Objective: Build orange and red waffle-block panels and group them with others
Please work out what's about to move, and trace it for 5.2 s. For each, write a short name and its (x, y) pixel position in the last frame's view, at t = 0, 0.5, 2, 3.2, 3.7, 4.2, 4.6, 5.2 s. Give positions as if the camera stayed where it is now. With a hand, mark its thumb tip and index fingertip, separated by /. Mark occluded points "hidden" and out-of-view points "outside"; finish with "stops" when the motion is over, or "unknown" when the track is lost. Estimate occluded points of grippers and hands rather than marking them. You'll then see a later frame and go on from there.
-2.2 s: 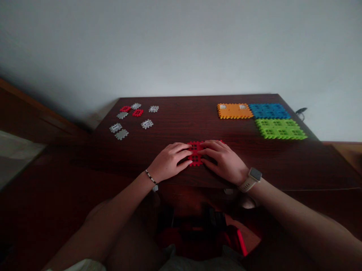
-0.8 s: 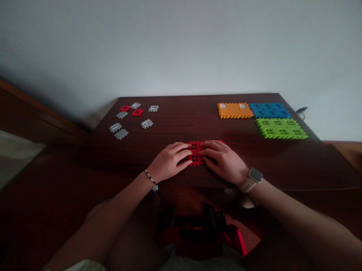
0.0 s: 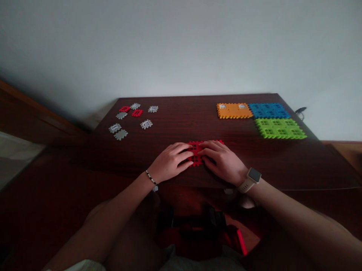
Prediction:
left hand: (192, 161)/(195, 156) (193, 160)/(198, 156) (190, 161)/(192, 156) (185, 155)/(187, 150) stops
right hand: (204, 157)/(197, 157) (204, 157)/(197, 157) (204, 158)/(198, 156) (199, 161)/(197, 157) (199, 160)/(196, 157) (206, 151)/(200, 144) (211, 149)/(204, 143) (206, 152)/(202, 148)

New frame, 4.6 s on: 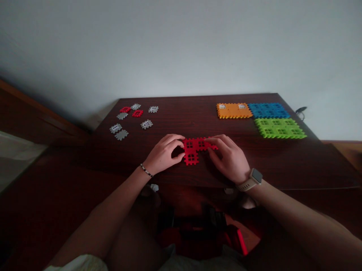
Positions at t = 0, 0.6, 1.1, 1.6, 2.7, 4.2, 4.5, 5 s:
red waffle-block tile: (138, 114) (138, 114) (138, 114) (138, 114) (136, 114) (170, 122) (180, 128) (192, 138)
left hand: (183, 152)/(184, 150) (183, 154)/(184, 150) (177, 147)/(180, 142) (146, 124)/(142, 116) (144, 122)/(143, 117) (168, 130)/(167, 117) (176, 135)/(178, 121) (187, 145)/(191, 130)
right hand: (211, 148)/(203, 143) (205, 152)/(202, 147) (204, 158)/(200, 156) (203, 162)/(199, 160) (204, 163)/(199, 161) (202, 156)/(198, 155) (203, 155)/(199, 154) (206, 149)/(203, 147)

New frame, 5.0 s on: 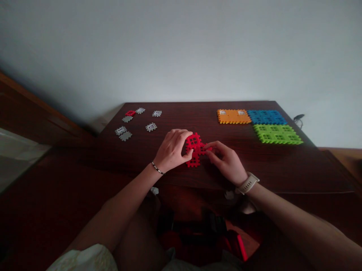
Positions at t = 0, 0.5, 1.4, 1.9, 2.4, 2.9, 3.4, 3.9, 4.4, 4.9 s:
red waffle-block tile: (194, 141) (198, 146) (201, 146) (205, 144) (205, 142) (206, 142) (206, 143) (204, 145) stops
left hand: (189, 147)/(194, 133) (196, 152)/(200, 139) (199, 153)/(201, 139) (196, 149)/(201, 140) (198, 149)/(199, 139) (198, 150)/(200, 140) (195, 146)/(197, 140) (195, 143)/(195, 142) stops
right hand: (207, 152)/(204, 150) (202, 153)/(204, 158) (205, 150)/(206, 155) (211, 145)/(210, 150) (213, 146)/(212, 144) (214, 147)/(213, 145) (214, 147)/(214, 146) (213, 148)/(212, 146) stops

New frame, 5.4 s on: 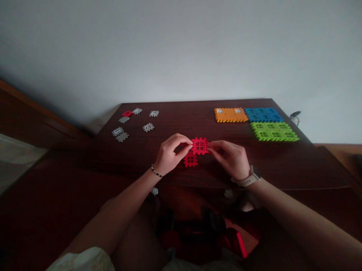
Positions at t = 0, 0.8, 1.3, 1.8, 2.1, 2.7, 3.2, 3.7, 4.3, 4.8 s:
red waffle-block panel: (192, 156) (192, 156) (192, 156) (192, 156) (198, 150) stops
red waffle-block tile: (200, 146) (201, 148) (201, 150) (202, 152) (203, 156) stops
left hand: (191, 145)/(191, 146) (192, 147)/(192, 148) (192, 149)/(193, 149) (192, 152)/(192, 153) (196, 168)/(198, 147) stops
right hand: (209, 149)/(207, 147) (210, 152)/(208, 150) (211, 153)/(210, 152) (212, 154)/(212, 154) (213, 158)/(212, 158) stops

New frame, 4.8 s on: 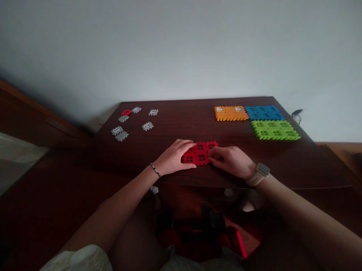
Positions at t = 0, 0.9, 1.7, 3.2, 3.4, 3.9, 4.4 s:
left hand: (195, 167)/(198, 145) (195, 167)/(198, 145) (195, 166)/(199, 153) (195, 164)/(203, 152) (196, 164)/(204, 153) (196, 166)/(202, 151) (193, 164)/(197, 154)

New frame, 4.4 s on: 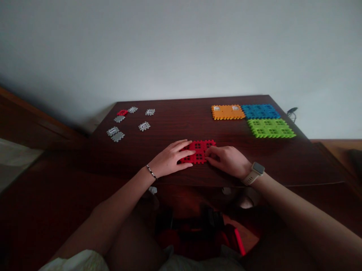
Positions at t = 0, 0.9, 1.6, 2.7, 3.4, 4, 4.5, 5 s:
left hand: (191, 164)/(195, 153) (190, 161)/(194, 156) (187, 162)/(194, 160) (188, 164)/(197, 160) (189, 163)/(198, 159) (190, 162)/(196, 156) stops

